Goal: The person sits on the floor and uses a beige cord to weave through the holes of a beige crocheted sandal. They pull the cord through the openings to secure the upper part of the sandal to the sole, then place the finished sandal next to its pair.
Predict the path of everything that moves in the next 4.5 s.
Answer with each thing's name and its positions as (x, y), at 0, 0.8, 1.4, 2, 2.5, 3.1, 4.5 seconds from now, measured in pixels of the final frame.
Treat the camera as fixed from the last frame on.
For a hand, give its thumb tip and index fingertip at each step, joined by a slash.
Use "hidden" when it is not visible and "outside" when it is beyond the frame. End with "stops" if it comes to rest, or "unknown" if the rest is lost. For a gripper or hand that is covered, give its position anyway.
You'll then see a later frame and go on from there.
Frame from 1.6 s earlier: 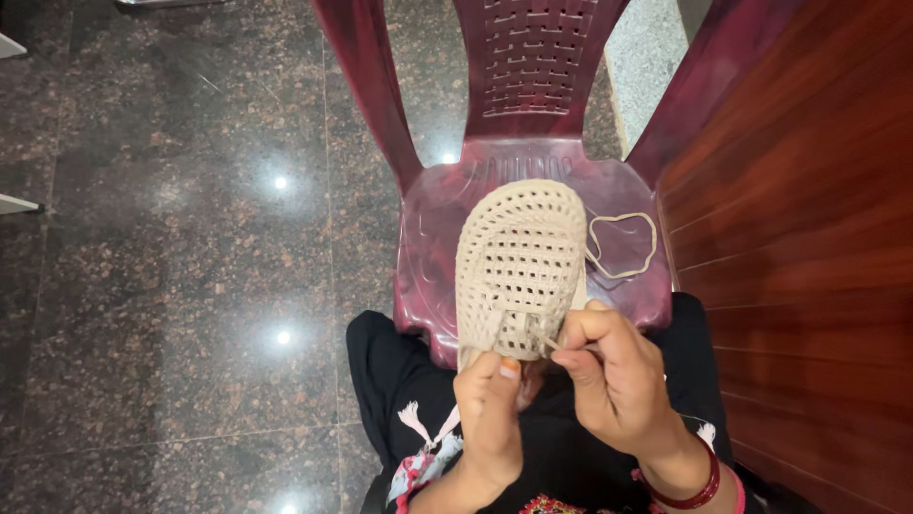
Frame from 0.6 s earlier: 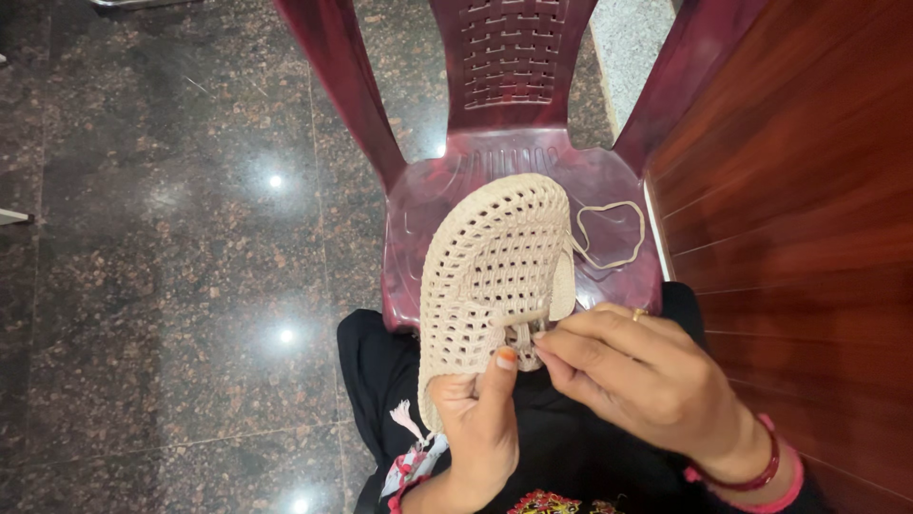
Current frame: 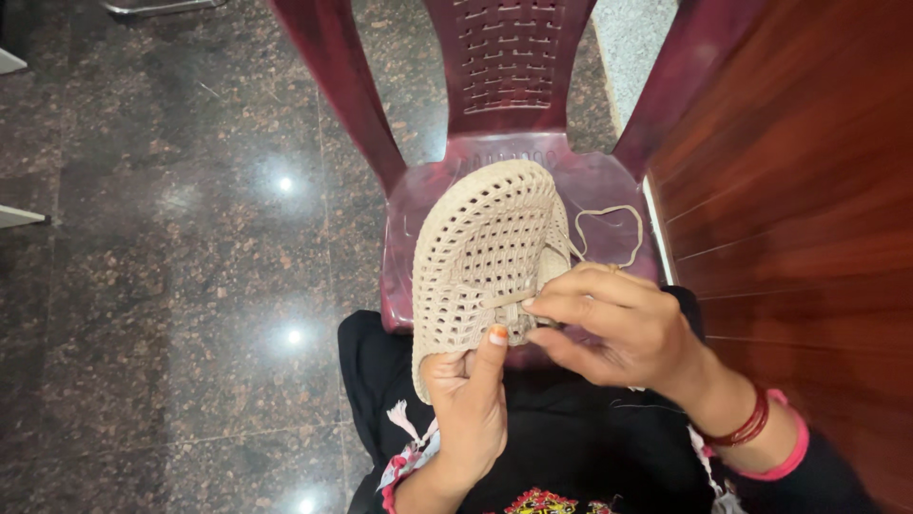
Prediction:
beige crocheted sandal: (482, 271) (516, 281) (514, 276) (511, 263) (524, 250) (521, 253) (507, 247)
beige cord lace: (519, 303) (543, 313) (536, 328) (536, 294) (544, 289) (547, 290) (543, 297)
left hand: (498, 331)/(501, 304) (506, 338)/(523, 319) (504, 344)/(509, 308) (496, 308)/(518, 286) (494, 293)/(515, 263) (496, 301)/(513, 262) (489, 285)/(511, 261)
right hand: (535, 328)/(536, 302) (560, 349)/(565, 322) (556, 361)/(561, 341) (554, 317)/(550, 315) (569, 315)/(562, 299) (568, 310)/(568, 313) (580, 293)/(582, 276)

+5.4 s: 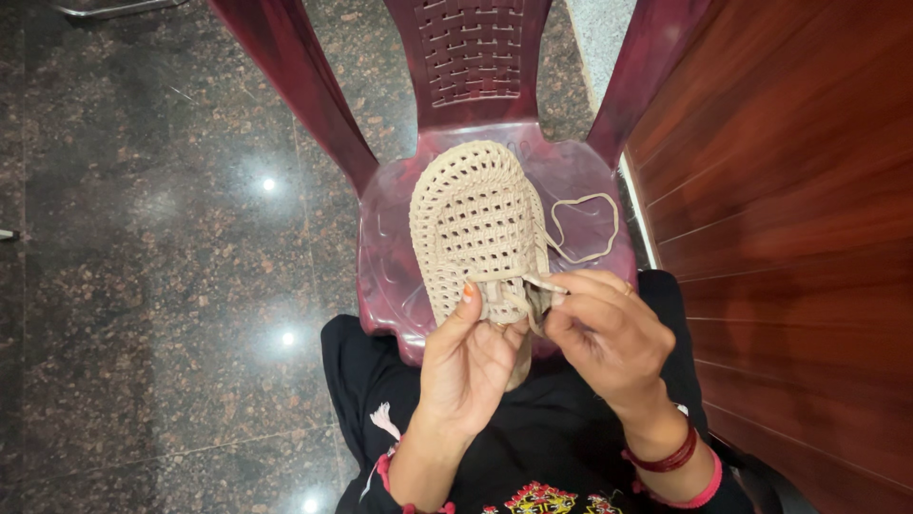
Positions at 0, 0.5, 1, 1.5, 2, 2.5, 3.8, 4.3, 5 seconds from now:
beige crocheted sandal: (478, 246) (467, 249) (473, 244) (478, 265) (475, 273) (474, 270) (491, 285) (494, 293) (493, 293)
beige cord lace: (536, 284) (527, 274) (529, 263) (531, 269) (527, 284) (522, 288) (509, 299) (535, 282) (538, 284)
left hand: (464, 291)/(494, 267) (513, 290)/(517, 283) (511, 293)/(522, 281) (526, 315)/(520, 313) (520, 305)/(508, 280) (518, 314)/(510, 298) (429, 401)/(434, 381) (490, 329)/(484, 296) (498, 325)/(500, 289)
right hand: (548, 299)/(565, 295) (541, 294)/(545, 285) (546, 285)/(543, 271) (552, 286)/(550, 274) (554, 305)/(551, 287) (548, 313)/(548, 296) (577, 290)/(577, 278) (572, 303)/(573, 286) (563, 313)/(565, 296)

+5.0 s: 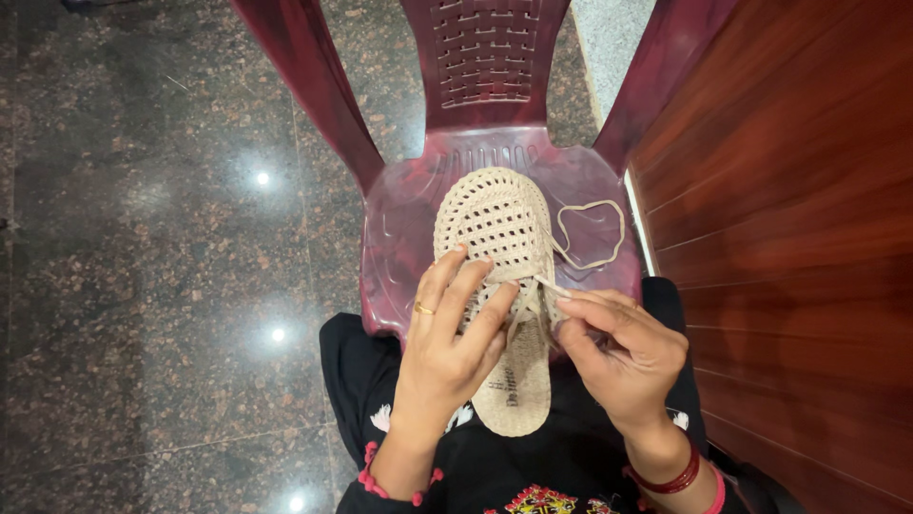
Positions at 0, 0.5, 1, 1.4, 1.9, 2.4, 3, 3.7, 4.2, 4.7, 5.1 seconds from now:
beige crocheted sandal: (499, 293) (494, 283) (494, 278) (497, 279) (497, 280) (491, 275) (491, 282) (491, 283) (490, 284) (501, 285) (502, 287)
beige cord lace: (544, 284) (532, 293) (525, 321) (525, 327) (533, 325) (572, 355) (586, 328) (546, 331) (544, 329) (497, 368) (466, 408)
left hand: (503, 324)/(508, 289) (500, 316)/(497, 298) (503, 303)/(499, 303) (507, 304)/(505, 305) (514, 317)/(506, 307) (504, 318)/(497, 318) (498, 321)/(490, 332) (501, 327)/(493, 329) (500, 326)/(494, 330) (520, 331)/(507, 326) (528, 335)/(515, 328)
right hand: (567, 314)/(570, 297) (563, 314)/(563, 302) (513, 353)/(499, 374) (512, 374)/(515, 380) (514, 377)/(505, 374) (650, 384)/(601, 371) (627, 262)/(595, 267) (546, 301)/(549, 278) (545, 306)/(540, 271) outside/(384, 507) outside/(358, 513)

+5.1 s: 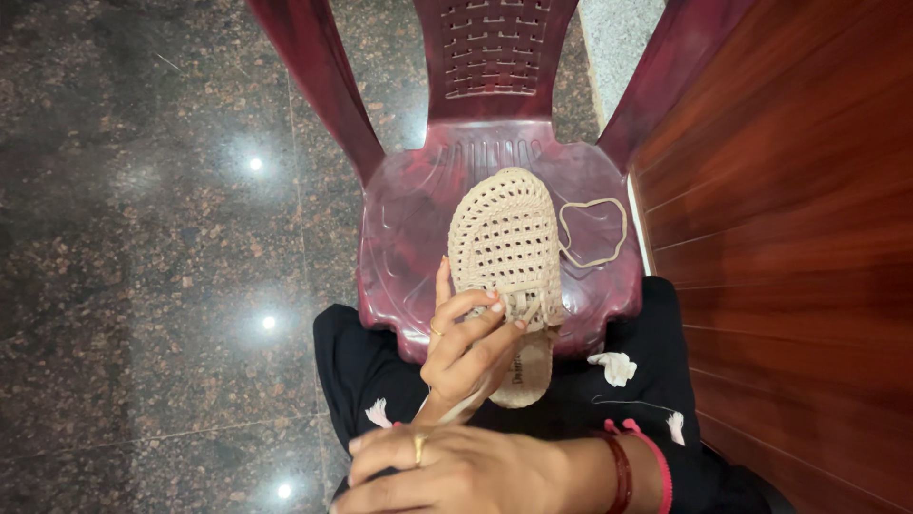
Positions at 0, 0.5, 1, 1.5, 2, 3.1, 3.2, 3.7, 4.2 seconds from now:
beige crocheted sandal: (508, 278) (501, 275) (500, 263) (510, 260) (515, 260) (512, 289) (513, 289) (508, 291) (491, 285)
beige cord lace: (471, 400) (466, 390) (468, 383) (476, 386) (470, 376) (545, 255) (561, 270) (554, 281) (531, 276)
left hand: (532, 328)/(520, 321) (526, 317)/(492, 311) (521, 312)/(481, 312) (522, 311)/(494, 314) (533, 316)/(484, 298) (508, 313)/(510, 309) (509, 312)/(509, 312) (506, 316)/(504, 310) (491, 303)/(490, 297)
right hand: outside/(360, 503) (536, 338)/(509, 321) (508, 347)/(503, 323) (525, 343)/(512, 333) (502, 376)/(504, 361) (568, 260)/(556, 269) (580, 245)/(567, 252) (584, 226)/(574, 233) (564, 260)/(552, 259)

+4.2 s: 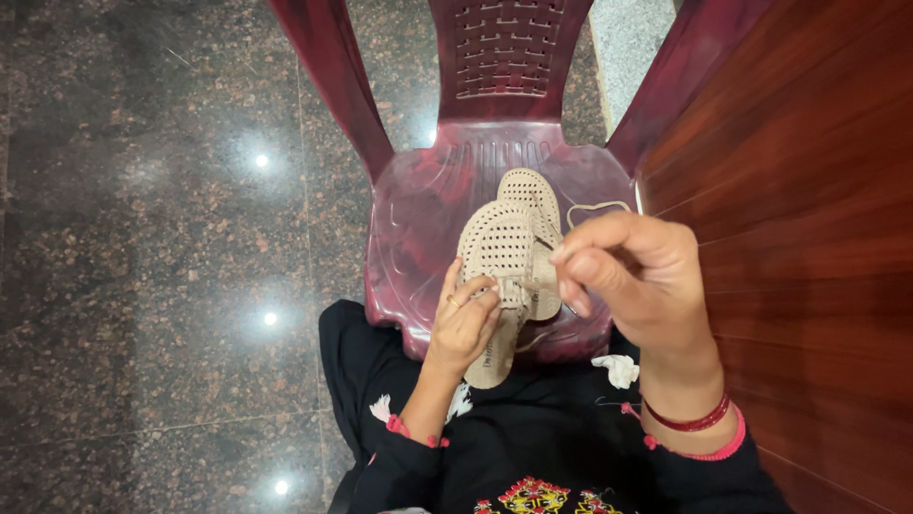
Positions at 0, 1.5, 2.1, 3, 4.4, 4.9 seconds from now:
beige crocheted sandal: (498, 283) (494, 265) (484, 267) (498, 261) (513, 256) (508, 253)
beige cord lace: (542, 271) (519, 294) (511, 296) (519, 279) (547, 288) (547, 285)
left hand: (497, 301)/(496, 295) (498, 304)/(491, 301) (496, 308)/(478, 305) (507, 310)/(484, 316) (524, 312)/(535, 306) (523, 302)/(532, 303)
right hand: (575, 256)/(563, 255) (530, 279)/(529, 270) (517, 278)/(519, 270) (522, 293)/(531, 272) (555, 299)/(563, 287) (558, 298)/(566, 283)

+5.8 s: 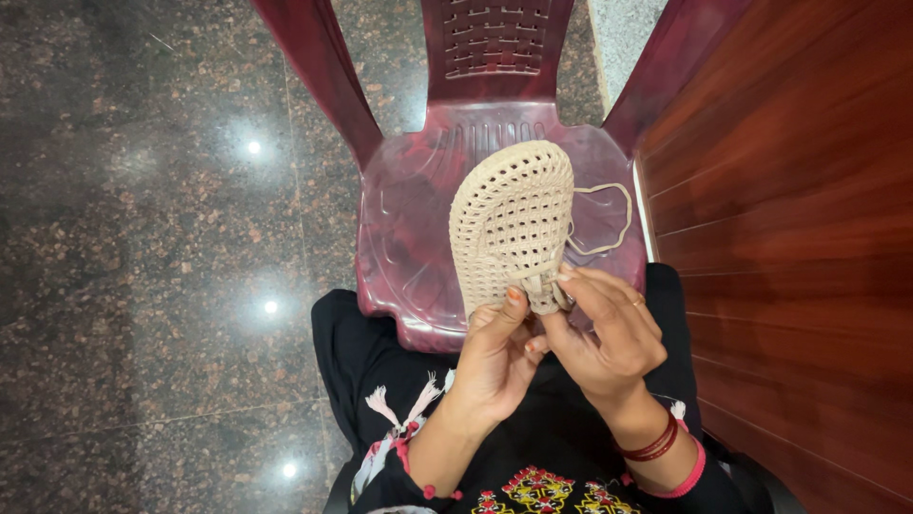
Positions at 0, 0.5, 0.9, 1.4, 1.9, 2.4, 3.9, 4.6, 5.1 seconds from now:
beige crocheted sandal: (508, 240) (493, 254) (493, 257) (492, 254) (495, 248) (493, 251) (489, 244) (490, 244) (495, 258)
beige cord lace: (551, 284) (541, 267) (536, 266) (534, 266) stops
left hand: (513, 287)/(540, 279) (509, 285)/(524, 276) (505, 287)/(522, 271) (501, 279)/(516, 268) (504, 284)/(516, 271) (506, 286)/(517, 281) (488, 283)/(507, 316) (496, 285)/(510, 307) (509, 312)/(503, 299)
right hand: (546, 288)/(569, 272) (535, 285)/(554, 264) (535, 286)/(548, 266) (535, 287)/(546, 261) (537, 288)/(551, 263) (529, 288)/(542, 272) (539, 284)/(550, 261) (532, 284)/(536, 270) (553, 280)/(553, 264)

